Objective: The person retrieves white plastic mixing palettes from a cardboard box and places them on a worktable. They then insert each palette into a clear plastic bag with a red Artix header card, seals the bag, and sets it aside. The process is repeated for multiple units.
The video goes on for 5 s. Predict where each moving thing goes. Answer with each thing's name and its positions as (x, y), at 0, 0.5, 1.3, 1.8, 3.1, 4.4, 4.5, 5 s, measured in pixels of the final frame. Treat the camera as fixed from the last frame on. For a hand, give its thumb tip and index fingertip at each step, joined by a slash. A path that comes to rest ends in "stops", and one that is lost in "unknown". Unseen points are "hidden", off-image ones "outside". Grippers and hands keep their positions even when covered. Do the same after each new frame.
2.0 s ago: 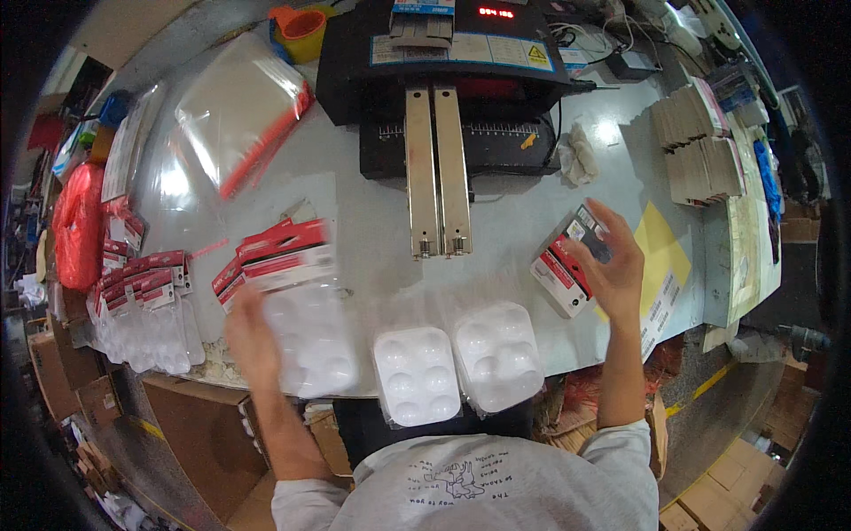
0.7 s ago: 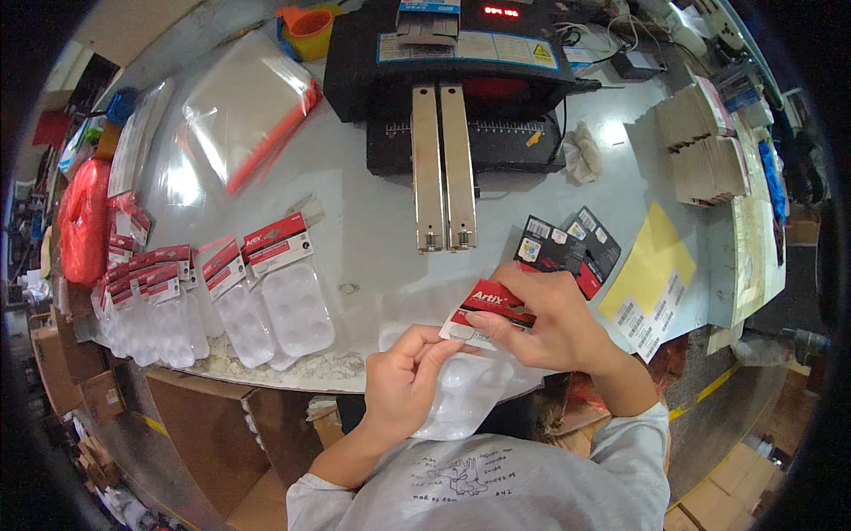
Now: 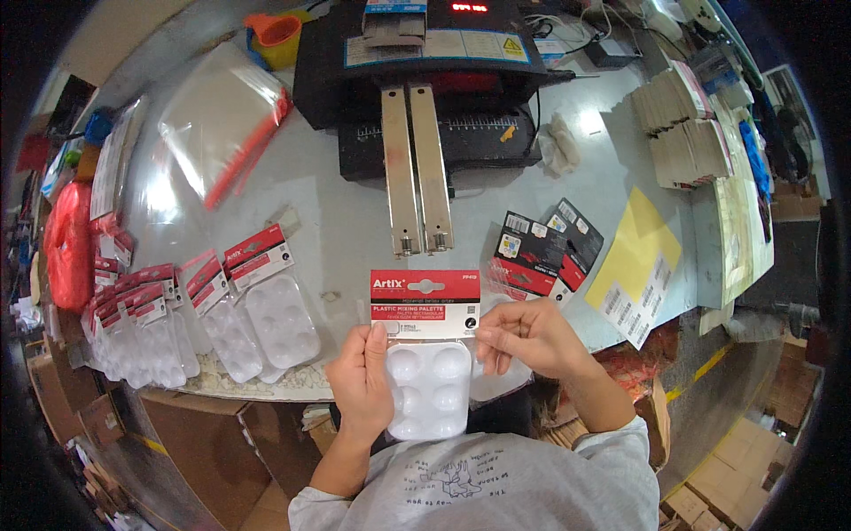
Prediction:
white palette in clear bag: (428, 388) (426, 324) (253, 333) stops
red Artix header card: (425, 304) (408, 238) (226, 270) (226, 270) (226, 270) hidden hidden hidden
white palette in clear bag: hidden (412, 400) (398, 374) (433, 396) (420, 322) (234, 281) stops
red Artix header card: hidden hidden (574, 243) (455, 328) (407, 236) (195, 260) stops
white palette in clear bag: hidden hidden hidden hidden (411, 401) (419, 382) (436, 385) (443, 400)
red Artix header card: hidden hidden hidden (561, 248) (561, 248) (557, 249) (569, 259) (460, 340)
left hand: (377, 327)/(384, 335) (373, 263)/(377, 278) (360, 334)/(349, 334) (418, 344)/(426, 342) (370, 256)/(374, 279) (378, 352)/(388, 335) (404, 355)/(417, 340) (421, 358)/(429, 358)
right hand: (483, 328)/(477, 337) (462, 252)/(454, 263) (553, 257)/(575, 208) (449, 344)/(470, 312) (463, 254)/(457, 265) (550, 259)/(568, 221) (547, 284)/(554, 244) (466, 345)/(474, 327)

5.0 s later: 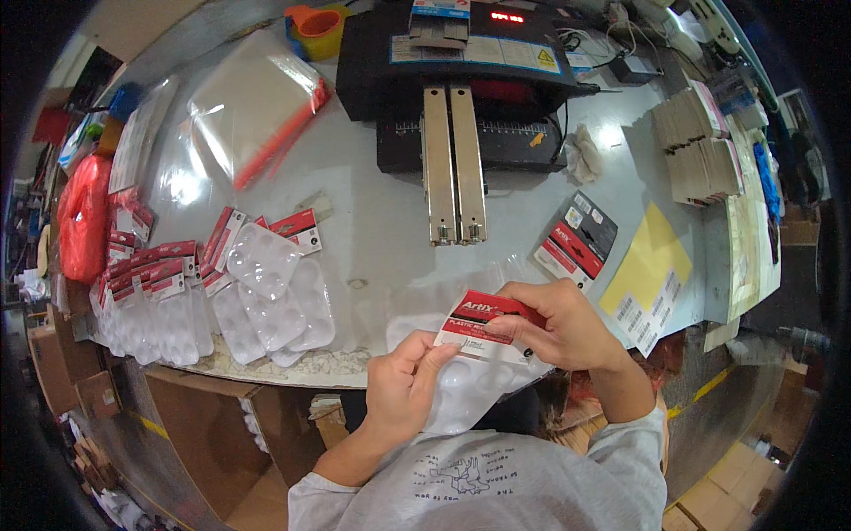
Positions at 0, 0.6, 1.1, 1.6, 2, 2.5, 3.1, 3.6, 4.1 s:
white palette in clear bag: (463, 389) (446, 375) (447, 312) (288, 304) stops
red Artix header card: (489, 327) (449, 294) (438, 227) (266, 238) stops
white palette in clear bag: hidden hidden (424, 388) (424, 388) (466, 339) (455, 362) (472, 384) (447, 383) (445, 335)
red Artix header card: (577, 242) (577, 242) (577, 242) (577, 242) (576, 238) (594, 280) (506, 326) (462, 302) (441, 254)
left hand: (446, 346)/(452, 346) (401, 312)/(407, 327) (396, 258)/(402, 272) (450, 321)/(433, 310) (417, 313)/(419, 316) (442, 336)/(453, 327) (447, 340)/(449, 339) (402, 320)/(410, 328) (399, 267)/(403, 286)
right hand: (493, 333)/(500, 317) (500, 321)/(495, 329) (489, 252)/(484, 262) (543, 274)/(587, 205) (549, 259)/(584, 201) (553, 301)/(564, 253) (496, 338)/(506, 306) (505, 338)/(498, 347) (488, 273)/(480, 286)

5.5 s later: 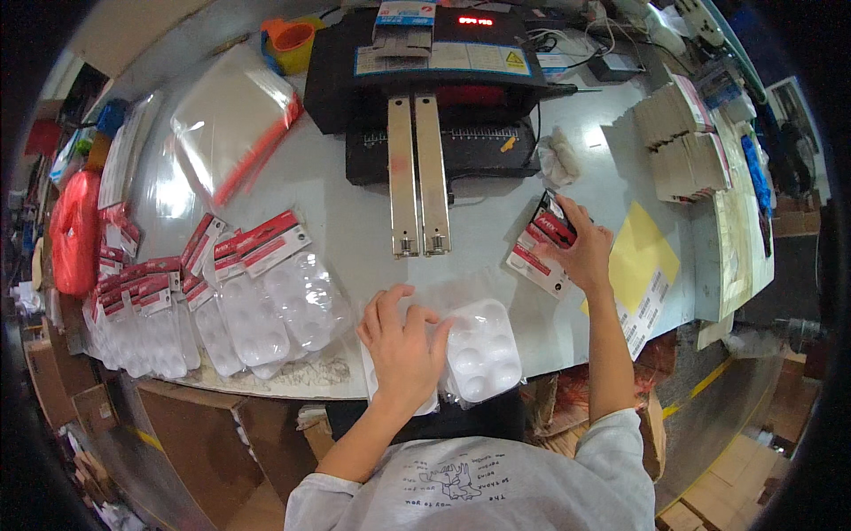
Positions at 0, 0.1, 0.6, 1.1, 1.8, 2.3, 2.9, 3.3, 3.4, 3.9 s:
white palette in clear bag: (399, 370) (401, 369) (442, 392) (427, 388) (417, 393) (419, 321) (244, 321) stops
red Artix header card: (547, 243) (547, 243) (469, 335) (440, 320) (417, 317) (408, 236) (232, 254) stops
white palette in clear bag: hidden hidden hidden hidden hidden (396, 377) (396, 377) (388, 387) (403, 403) (429, 399)
red Artix header card: hidden hidden (547, 243) (547, 243) (547, 243) (547, 243) (547, 243) (538, 252) (554, 255) (450, 340)
left hand: (443, 326)/(425, 321) (438, 327)/(422, 324) (422, 355)/(431, 346) (391, 340)/(396, 343) (368, 332)/(378, 340) (371, 265)/(377, 281) (363, 338)/(344, 333) (368, 346)/(373, 338) (388, 353)/(398, 342) (419, 354)/(422, 355)
right hand: (535, 256)/(562, 201) (535, 250)/(560, 205) (468, 337)/(480, 310) (474, 330)/(478, 310) (473, 341)/(468, 346) (460, 261)/(454, 269) (528, 274)/(567, 205) (537, 257)/(559, 225) (543, 261)/(563, 233) (454, 345)/(457, 322)

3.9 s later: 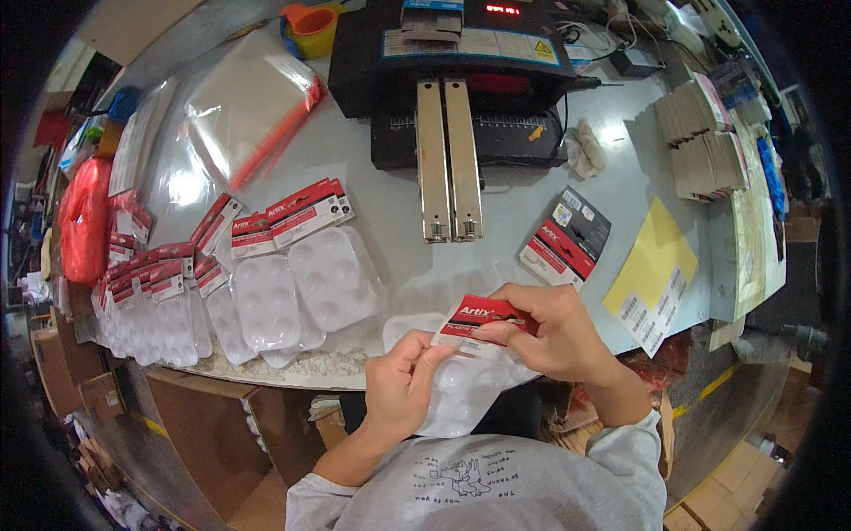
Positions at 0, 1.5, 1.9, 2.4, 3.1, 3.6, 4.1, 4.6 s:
white palette in clear bag: (460, 390) (419, 322) (299, 298) stops
red Artix header card: (484, 328) (412, 232) (267, 237) stops
white palette in clear bag: hidden (420, 361) (420, 361) (420, 361) (452, 385) (453, 382) (432, 371) (432, 371)
red Artix header card: (566, 239) (566, 239) (566, 239) (568, 246) (471, 346) (481, 318) (453, 293) (444, 295)
left hand: (444, 344)/(447, 345) (353, 255)/(357, 260) (386, 324)/(372, 323) (388, 319)/(375, 316) (438, 342)/(450, 340) (434, 336)/(438, 342) (396, 318)/(402, 319) (389, 320)/(395, 330)
right hand: (482, 335)/(486, 311) (509, 245)/(515, 239) (544, 261)/(581, 201) (537, 263)/(575, 201) (481, 319)/(488, 297) (479, 326)/(492, 304) (494, 318)/(496, 310) (492, 330)/(484, 334)

